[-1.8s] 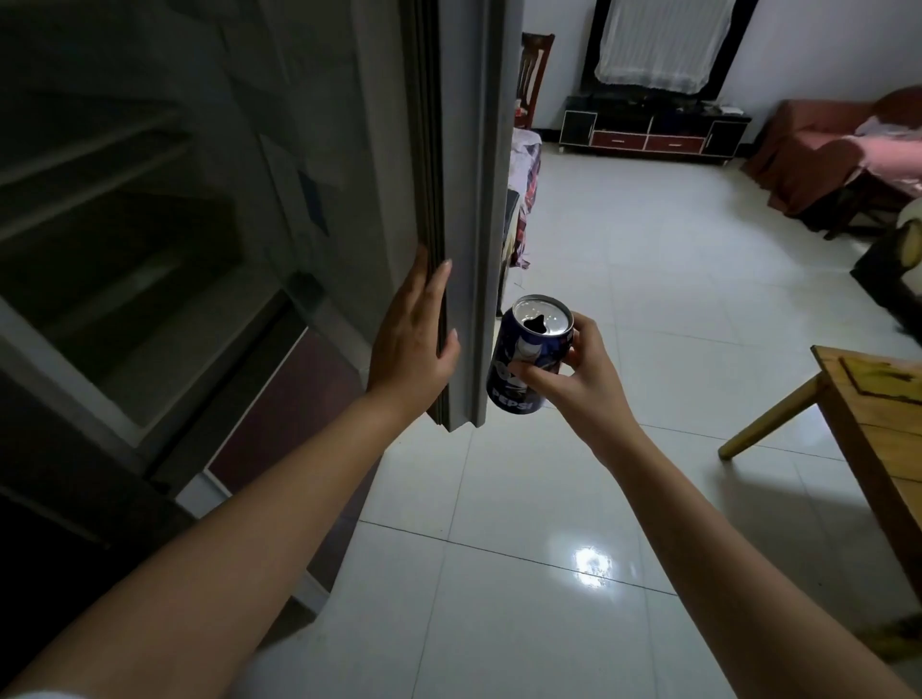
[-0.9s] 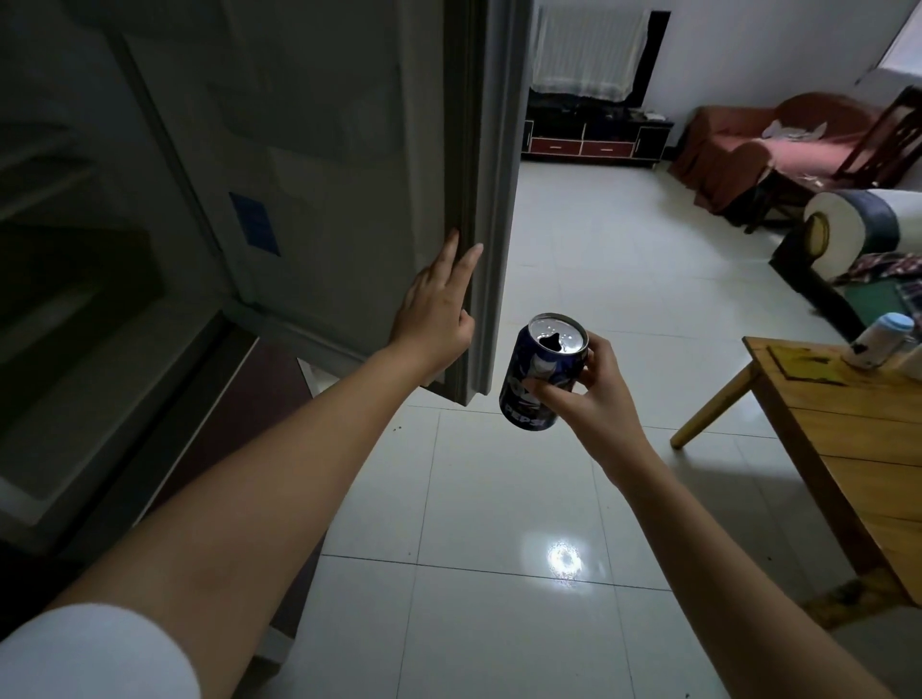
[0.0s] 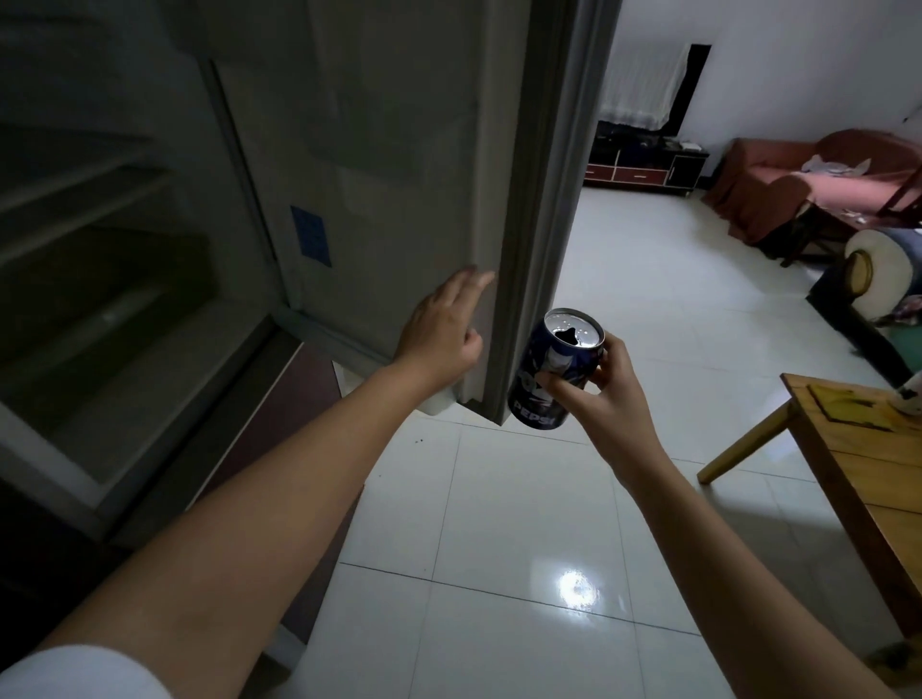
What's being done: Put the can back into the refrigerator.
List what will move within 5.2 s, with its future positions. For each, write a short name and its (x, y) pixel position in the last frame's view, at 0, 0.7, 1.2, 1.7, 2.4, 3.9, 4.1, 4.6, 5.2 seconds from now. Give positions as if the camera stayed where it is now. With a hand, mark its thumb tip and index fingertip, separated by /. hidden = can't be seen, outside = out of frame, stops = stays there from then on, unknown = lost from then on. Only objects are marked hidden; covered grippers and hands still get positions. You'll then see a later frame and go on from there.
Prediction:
blue Pepsi can: (556, 369) outside outside outside (280, 26) (189, 48) stops
maroon upper refrigerator door: (396, 187) (384, 93) (384, 93) (384, 93) (384, 93) (384, 128) (366, 153) (258, 193) (111, 182)
left hand: (471, 325)/(488, 265) (355, 217)/(319, 128) (361, 203)/(343, 111) (349, 202)/(336, 108) (346, 201)/(341, 115) (289, 238)/(252, 140) (263, 275)/(208, 187) (266, 421)/(221, 345) (116, 436)/(42, 355)
right hand: (543, 380)/(573, 327) (438, 89)/(508, 48) outside (363, 49)/(423, 23) (364, 75)/(410, 75) (512, 215)/(525, 170) (462, 235)/(479, 179) (304, 293)/(318, 203) (66, 339)/(89, 221)

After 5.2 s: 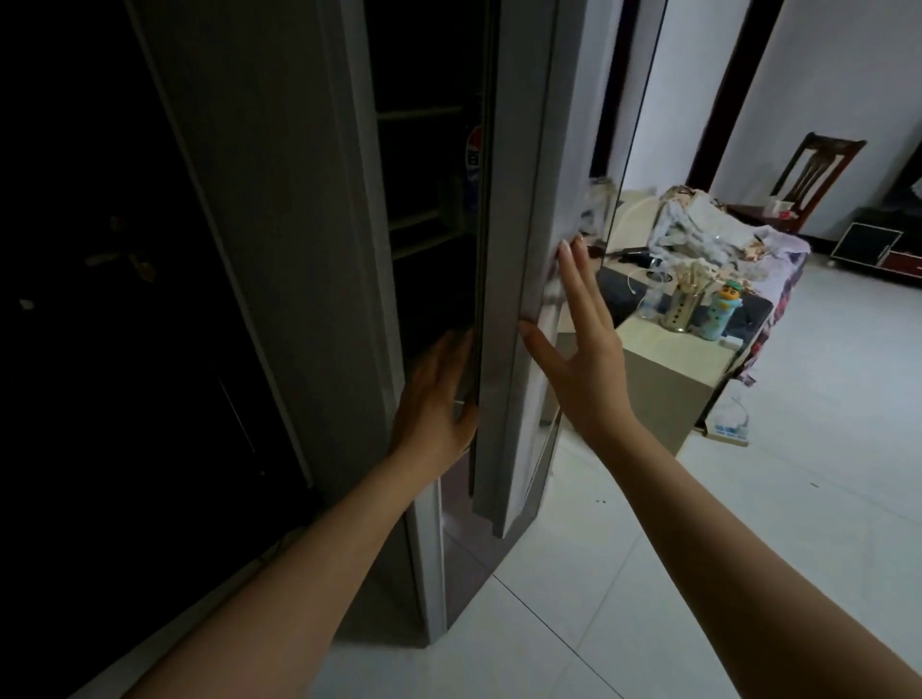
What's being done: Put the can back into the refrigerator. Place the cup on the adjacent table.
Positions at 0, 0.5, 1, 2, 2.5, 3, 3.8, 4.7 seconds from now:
maroon upper refrigerator door: (555, 216) (510, 188) (497, 196) (514, 267) (514, 267) hidden hidden hidden
left hand: (484, 396)/(471, 324) (378, 350)/(349, 284) (375, 340)/(349, 278) (427, 453)/(426, 406) (673, 570)/(677, 516) outside unknown
right hand: (526, 322)/(568, 245) (420, 296)/(456, 228) (382, 288)/(414, 222) (528, 423)/(545, 369) (808, 650)/(846, 592) outside unknown

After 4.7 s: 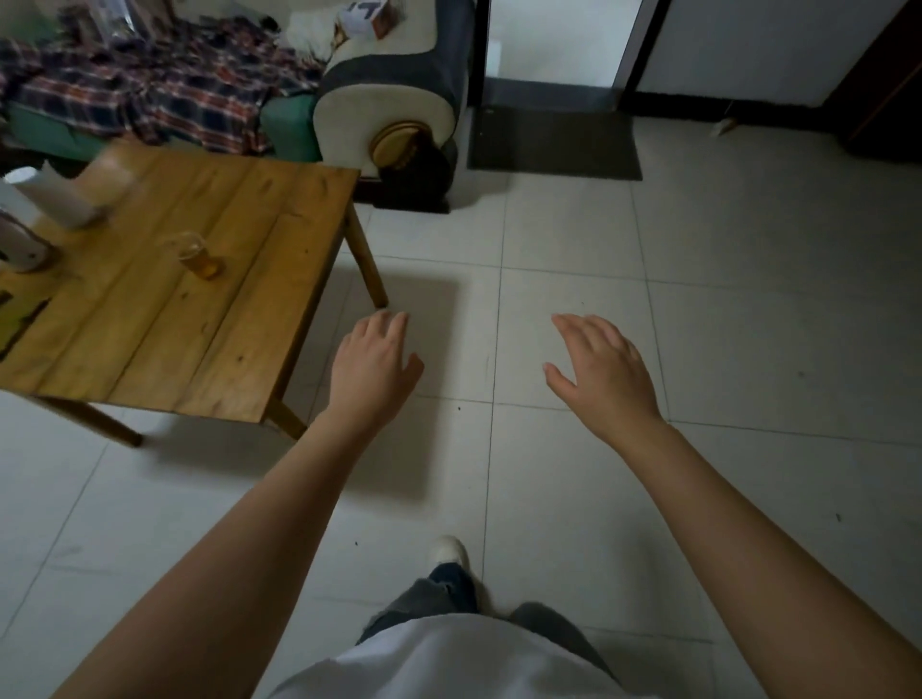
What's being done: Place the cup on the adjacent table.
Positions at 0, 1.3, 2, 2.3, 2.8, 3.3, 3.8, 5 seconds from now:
clear plastic cup: (194, 255) (194, 255) (194, 255) (194, 255) (194, 255) (190, 257) (176, 239) (229, 197)
left hand: (418, 352)/(404, 309) (321, 157)/(293, 149) (204, 200)/(167, 206) (202, 221)/(167, 229) (225, 266)/(193, 277) (219, 269)/(181, 272) (205, 253)/(169, 254) (265, 212)/(235, 214)
right hand: (548, 360)/(558, 313) (388, 95)/(373, 73) (240, 136)/(211, 126) (219, 160)/(190, 153) (220, 236)/(189, 227) (205, 256)/(169, 243) (186, 237)/(153, 224) (261, 171)/(188, 173)

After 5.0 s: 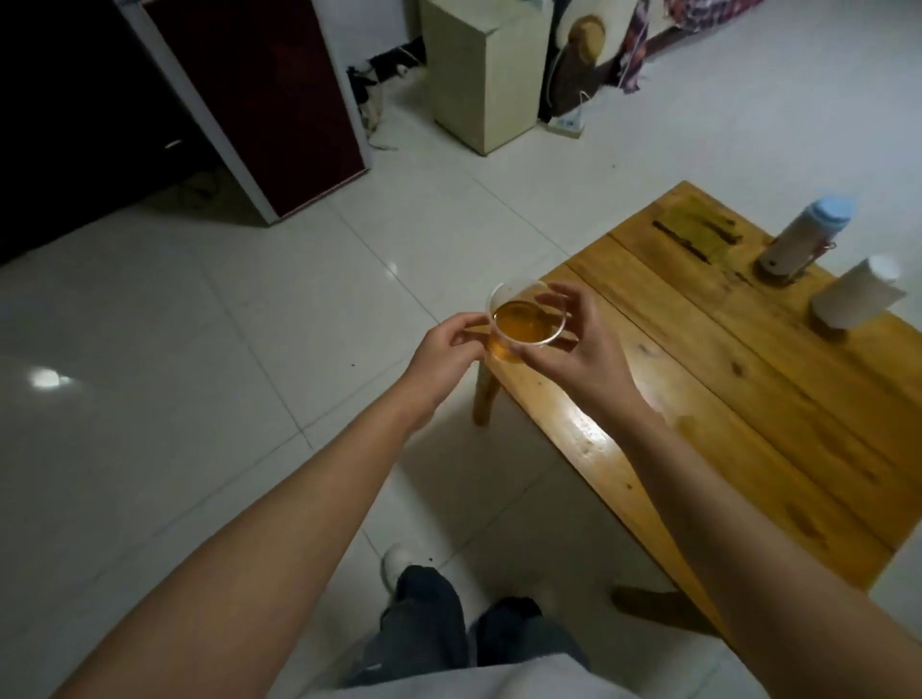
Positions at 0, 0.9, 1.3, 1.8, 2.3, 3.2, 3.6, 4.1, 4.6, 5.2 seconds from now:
clear plastic cup: (523, 321) (210, 291) (240, 203) (272, 81) (290, 9) outside outside outside outside outside
left hand: (483, 345)/(499, 317) (180, 322)/(177, 296) (209, 223)/(218, 206) (250, 91)/(256, 79) (267, 18)/(276, 6) outside outside outside outside outside
right hand: (503, 348)/(545, 282) (175, 317)/(198, 251) (210, 213)/(230, 163) (249, 77)/(269, 43) (265, 1)/outside outside outside outside outside outside

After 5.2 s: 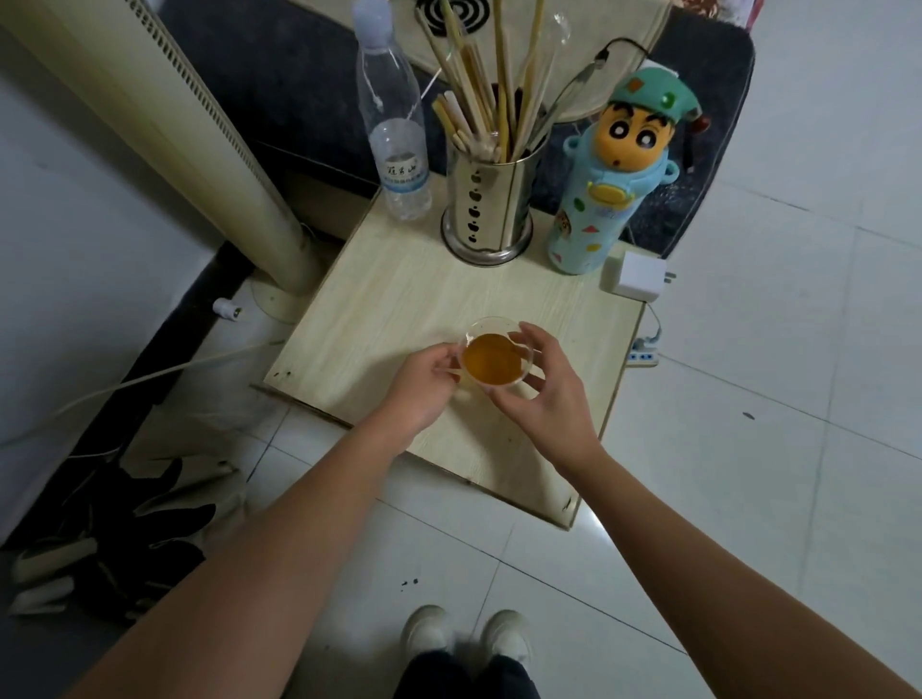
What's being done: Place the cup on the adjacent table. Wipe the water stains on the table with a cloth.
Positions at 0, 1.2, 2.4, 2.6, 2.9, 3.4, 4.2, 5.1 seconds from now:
left hand: (461, 374)/(482, 356) (442, 386)/(448, 348) unknown
right hand: (481, 384)/(517, 321) (507, 380)/(536, 315) unknown

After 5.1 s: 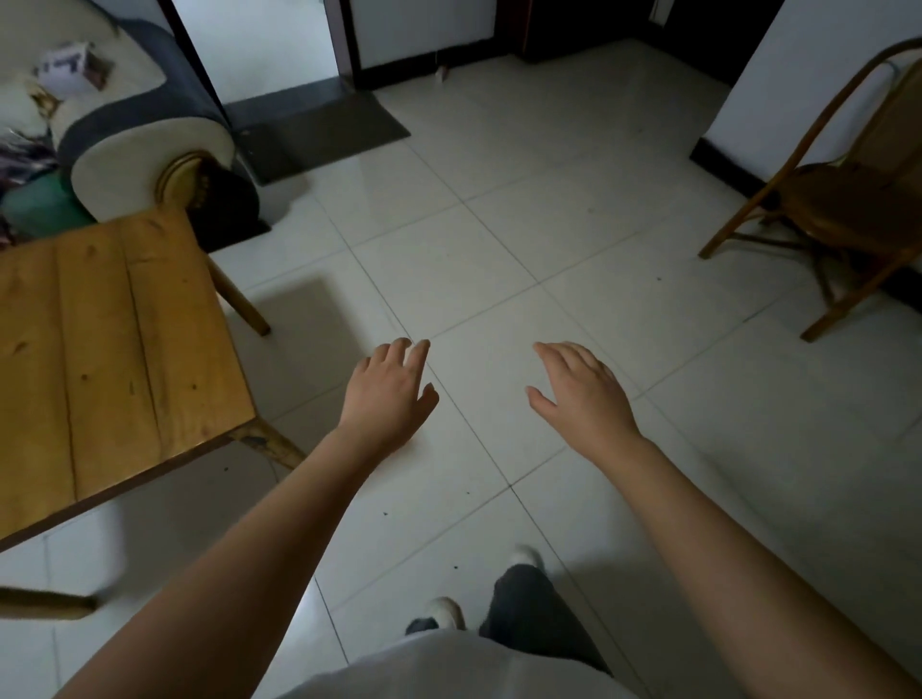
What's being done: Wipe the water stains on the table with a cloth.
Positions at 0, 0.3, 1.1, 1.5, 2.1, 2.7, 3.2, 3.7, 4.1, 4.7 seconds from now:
left hand: (431, 381)/(422, 336) (435, 288)/(421, 255) (333, 191)/(304, 171) (220, 174)/(184, 167) (68, 196)/(24, 205) (47, 234)/(4, 255) outside outside outside outside
right hand: (530, 383)/(538, 341) (519, 276)/(521, 243) (389, 156)/(374, 136) (272, 132)/(252, 117) (103, 141)/(66, 137) (47, 182)/(5, 190) outside outside outside outside

